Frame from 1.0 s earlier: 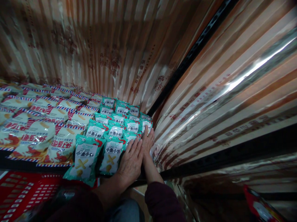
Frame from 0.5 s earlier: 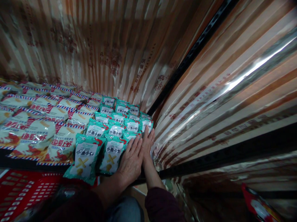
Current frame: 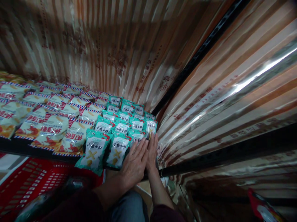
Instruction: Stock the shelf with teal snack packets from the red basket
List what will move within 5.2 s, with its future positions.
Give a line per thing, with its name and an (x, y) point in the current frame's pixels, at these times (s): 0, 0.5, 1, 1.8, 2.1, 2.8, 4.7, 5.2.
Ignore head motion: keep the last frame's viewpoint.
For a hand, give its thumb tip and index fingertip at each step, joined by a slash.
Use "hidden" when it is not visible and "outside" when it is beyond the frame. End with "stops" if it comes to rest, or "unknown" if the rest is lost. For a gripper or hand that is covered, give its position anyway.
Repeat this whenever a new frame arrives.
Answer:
left hand: (146, 161)/(149, 149) (102, 167)/(103, 155) (99, 157)/(99, 145) (100, 158)/(100, 147) (98, 159)/(100, 148) (96, 158)/(101, 146) unknown
right hand: (147, 143)/(152, 133) (127, 162)/(138, 149) (118, 156)/(130, 143) unknown

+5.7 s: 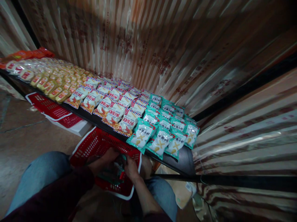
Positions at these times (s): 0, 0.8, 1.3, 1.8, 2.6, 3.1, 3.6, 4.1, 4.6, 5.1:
teal snack packet: (121, 164) (121, 161) (117, 168) (114, 160) (116, 162) (121, 159) (121, 162) (118, 160) (114, 157) (113, 159)
left hand: (122, 153)/(121, 153) (118, 158)/(118, 156) (120, 159)/(118, 162) (114, 151)/(113, 154) (117, 151)/(116, 154) (119, 161)/(117, 161) unknown
right hand: (124, 162)/(121, 154) (128, 155)/(125, 156) (128, 156)/(124, 160) (120, 163)/(118, 159) (118, 168)/(117, 166) (121, 165)/(121, 163) (123, 162)/(123, 158) (121, 162)/(122, 156) stops

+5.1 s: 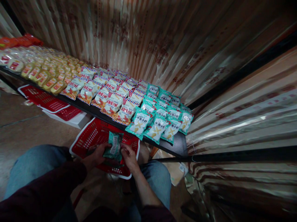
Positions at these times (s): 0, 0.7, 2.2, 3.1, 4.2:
teal snack packet: (114, 146) (114, 149) (117, 146) (118, 152) (167, 157)
left hand: (114, 143)/(116, 144) (115, 140)/(115, 145) (112, 140)/(113, 141) (111, 160)/(111, 146) (152, 166)/(161, 159)
right hand: (121, 149)/(120, 144) (119, 153)/(118, 150) (117, 159)/(120, 145) (119, 166)/(116, 152) unknown

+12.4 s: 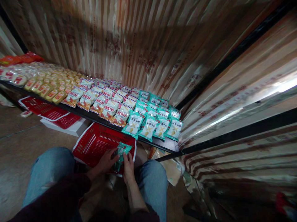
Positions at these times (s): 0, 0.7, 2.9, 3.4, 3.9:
teal snack packet: (121, 157) (113, 151) (114, 159) (115, 158) (116, 157)
left hand: (118, 155)/(118, 149) (114, 149)/(114, 149) unknown
right hand: (125, 152)/(125, 149) (125, 153)/(124, 149) (120, 155)/(118, 154) stops

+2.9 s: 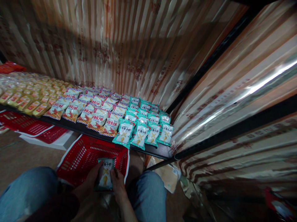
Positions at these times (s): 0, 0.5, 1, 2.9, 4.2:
teal snack packet: (105, 174) (106, 173) (106, 171) (160, 164) (162, 152)
right hand: (112, 169)/(109, 168) (113, 168)/(110, 166) (114, 168)/(111, 166) (169, 167)/(167, 163) (174, 159)/(170, 154)

